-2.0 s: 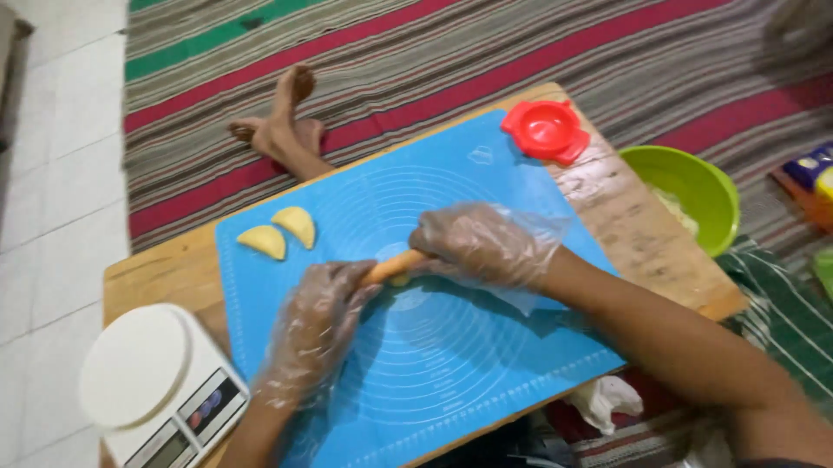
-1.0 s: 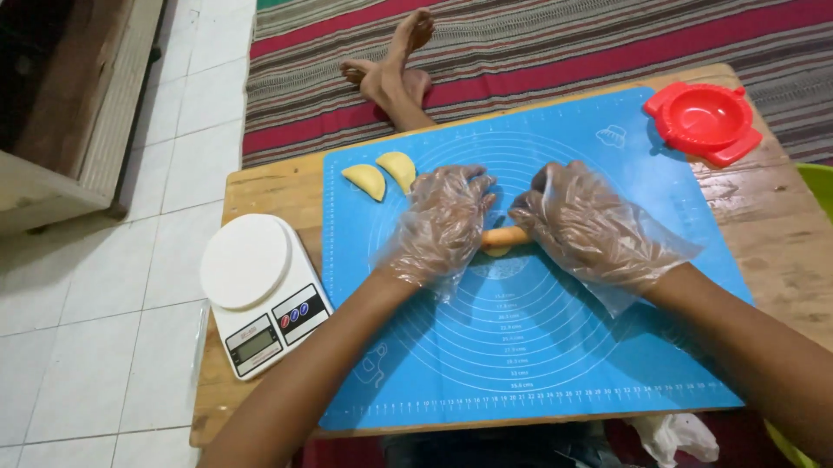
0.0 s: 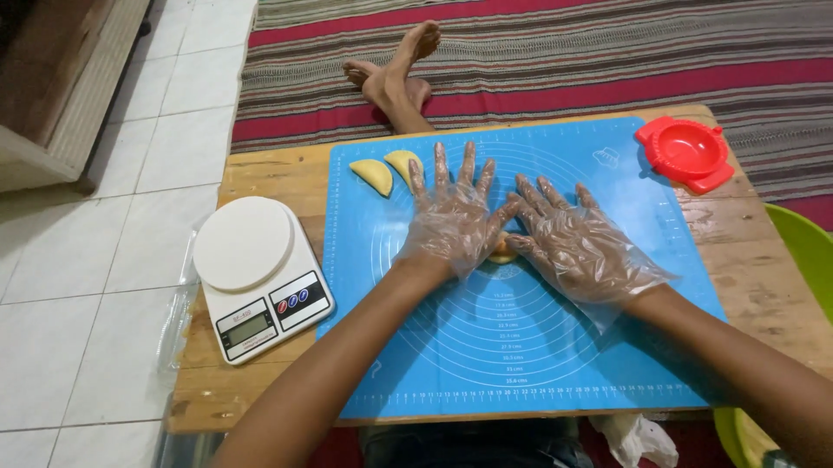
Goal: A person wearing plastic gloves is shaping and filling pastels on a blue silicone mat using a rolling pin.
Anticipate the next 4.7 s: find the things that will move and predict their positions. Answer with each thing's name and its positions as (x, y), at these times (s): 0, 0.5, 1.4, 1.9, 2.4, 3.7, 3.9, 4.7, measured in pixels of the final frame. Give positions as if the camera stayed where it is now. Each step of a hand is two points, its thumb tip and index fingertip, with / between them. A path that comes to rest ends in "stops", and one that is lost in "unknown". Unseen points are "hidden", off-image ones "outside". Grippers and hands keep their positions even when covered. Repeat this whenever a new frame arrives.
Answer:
wooden rolling pin: (508, 244) (515, 255) (508, 252) (504, 234) (498, 214) (505, 244) (505, 250) (510, 271)
flattened piece of yellow dough: (501, 251) (504, 254) (501, 255) (499, 244) (495, 232) (501, 249) (502, 253) (509, 266)
left hand: (522, 198)/(489, 163) (520, 218)/(490, 183) (523, 223)/(486, 180) (506, 183)/(480, 147) (504, 148)/(473, 113) (512, 197)/(475, 161) (514, 207)/(475, 171) (524, 253)/(482, 202)
right hand: (510, 240)/(505, 196) (513, 266)/(505, 212) (507, 255)/(509, 205) (497, 201)/(505, 164) (496, 160)/(511, 134) (496, 217)/(513, 178) (497, 226)/(517, 186) (510, 274)/(517, 221)

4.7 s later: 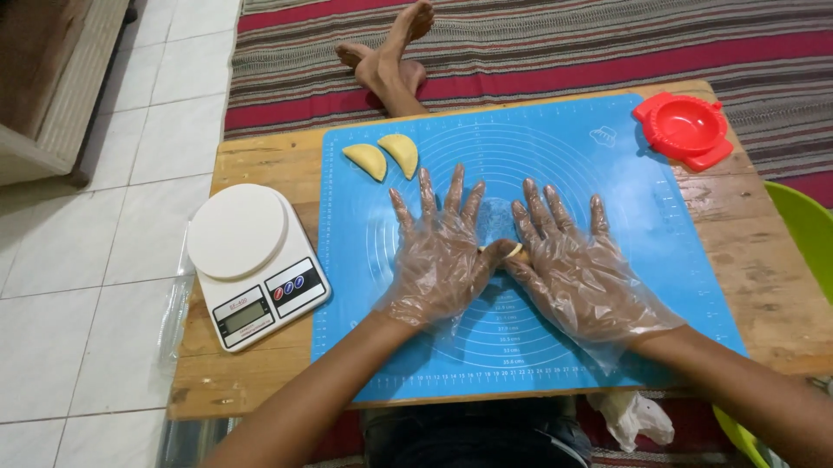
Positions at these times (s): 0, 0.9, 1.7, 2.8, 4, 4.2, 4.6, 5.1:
wooden rolling pin: (505, 256) (503, 244) (496, 209) (493, 193) (499, 234) (499, 241) (517, 245) (524, 239)
flattened piece of yellow dough: (504, 251) (500, 246) (493, 208) (488, 193) (494, 235) (494, 243) (500, 246) (505, 237)
left hand: (518, 238)/(477, 187) (508, 212)/(476, 167) (492, 144)/(457, 116) (485, 127)/(451, 99) (502, 197)/(458, 164) (501, 210)/(461, 175) (494, 257)/(503, 235) (496, 237)/(495, 224)
right hand: (505, 259)/(512, 206) (516, 235)/(520, 182) (489, 157)/(509, 122) (488, 139)/(508, 103) (499, 216)/(515, 171) (498, 230)/(511, 183) (537, 265)/(524, 226) (541, 252)/(531, 235)

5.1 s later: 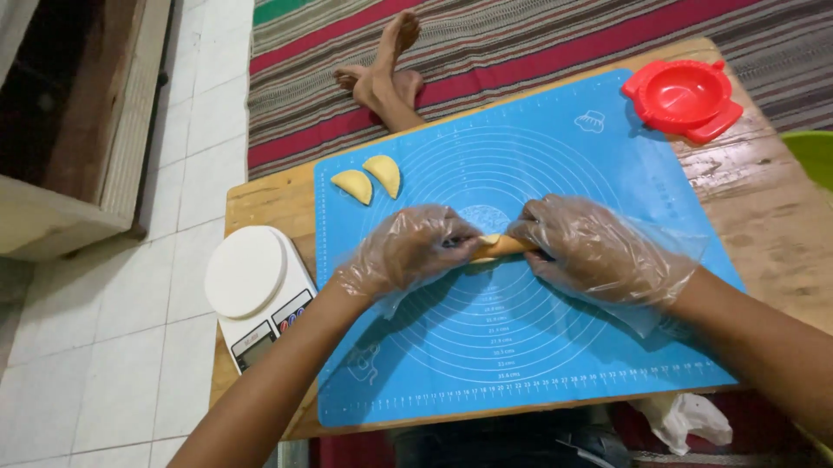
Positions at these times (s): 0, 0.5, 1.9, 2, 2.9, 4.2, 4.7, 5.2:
wooden rolling pin: (510, 244) (506, 253) (497, 234) (495, 235) (503, 245) (502, 251) (498, 235) (500, 226)
flattened piece of yellow dough: (485, 247) (486, 228) (486, 240) (487, 241) (498, 241) (500, 250) (496, 246) (494, 245)
left hand: (475, 248)/(475, 235) (465, 212)/(475, 220) (489, 200)/(485, 186) (490, 192)/(486, 173) (490, 204)/(470, 156) (490, 208)/(463, 172) (479, 184)/(467, 144) (484, 181)/(451, 150)
right hand: (529, 256)/(518, 240) (562, 232)/(548, 211) (534, 246)/(518, 205) (537, 225)/(525, 190) (504, 221)/(499, 162) (495, 216)/(500, 171) (491, 191)/(494, 142) (489, 183)/(487, 134)

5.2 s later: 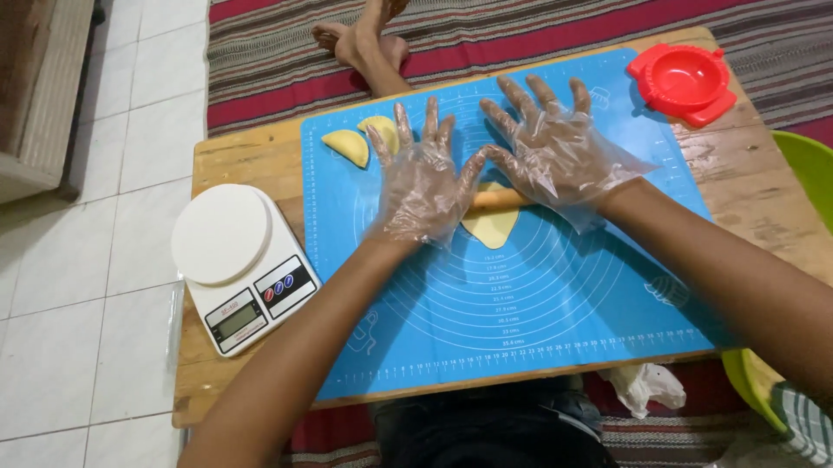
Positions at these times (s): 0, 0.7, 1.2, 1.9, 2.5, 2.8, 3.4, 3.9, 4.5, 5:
wooden rolling pin: (497, 199) (489, 191) (490, 193) (486, 190) (493, 168) (506, 143) (558, 128) (551, 145) (554, 120) (555, 87)
flattened piece of yellow dough: (491, 218) (490, 215) (490, 214) (490, 214) (490, 214) (490, 214) (496, 216) (459, 201) (448, 228) (476, 196)
left hand: (488, 150)/(450, 118) (478, 138)/(447, 98) (545, 376)/(534, 329) (535, 349)/(525, 349) (530, 358)/(526, 354) (519, 287)/(512, 276) (507, 206)/(491, 191) (478, 187)/(452, 183) (459, 209)/(448, 205) (472, 180)/(471, 172)
right hand: (490, 154)/(488, 104) (480, 180)/(481, 130) (484, 177)/(485, 131) (501, 200)/(486, 179) (500, 175)/(485, 150) (509, 145)/(490, 126) (564, 143)/(574, 129) (554, 162)/(575, 147) (552, 133)/(571, 103) (555, 103)/(572, 77)

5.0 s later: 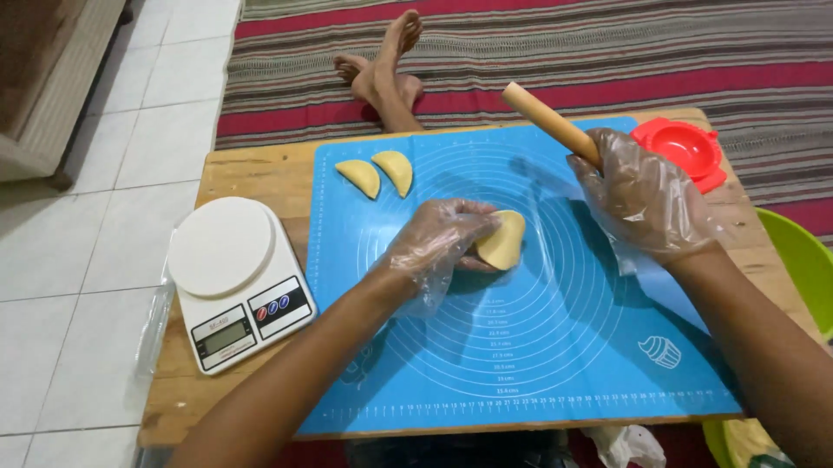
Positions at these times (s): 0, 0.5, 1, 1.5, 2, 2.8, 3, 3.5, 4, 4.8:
wooden rolling pin: (581, 144) (543, 196) (504, 244) (507, 251) (509, 254) (517, 271) (521, 285) (514, 320) stops
flattened piece of yellow dough: (500, 239) (498, 251) (494, 251) (501, 252) (503, 245) (505, 246) (504, 249) (499, 254) (500, 258) (533, 235)
left hand: (499, 225)/(495, 215) (481, 242)/(472, 234) (499, 207)/(495, 177) (498, 209)/(484, 169) (497, 211)/(474, 167) (518, 253)/(490, 194) (517, 289)/(501, 222) (501, 227)/(489, 219) (511, 243)/(504, 233) (525, 229)/(526, 223)
right hand: (580, 159)/(598, 138) (563, 216)/(547, 185) (511, 258)/(492, 234) (511, 228)/(504, 182) (525, 229)/(509, 185) (536, 267)/(520, 213) (536, 305)/(525, 240) (553, 337)/(536, 303) stops

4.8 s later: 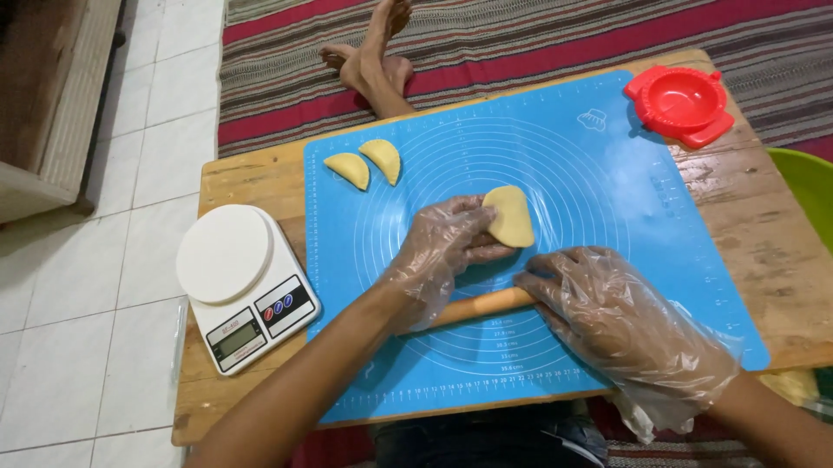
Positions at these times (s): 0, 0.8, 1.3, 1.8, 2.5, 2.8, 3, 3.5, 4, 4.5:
wooden rolling pin: (500, 300) (501, 280) (498, 222) (491, 227) (495, 242) (503, 249) (505, 252) (512, 264) (502, 300) (505, 307)
flattened piece of yellow dough: (508, 217) (481, 228) (487, 226) (484, 229) (481, 224) (484, 228) (484, 229) (486, 235) stops
left hand: (496, 213)/(503, 204) (444, 217)/(446, 218) (474, 188)/(468, 164) (477, 186)/(458, 135) (488, 212)/(461, 161) (489, 228)/(467, 179) (493, 235)/(469, 185) (504, 265)/(480, 207) (465, 199)/(450, 187) (476, 206)/(468, 206)
right hand: (540, 314)/(518, 283) (551, 285)/(539, 262) (526, 235)/(511, 210) (486, 209)/(477, 156) (492, 240)/(482, 182) (498, 259)/(484, 199) (500, 269)/(484, 207) (505, 305)/(489, 234) (533, 331)/(519, 296) (536, 328)/(516, 291)

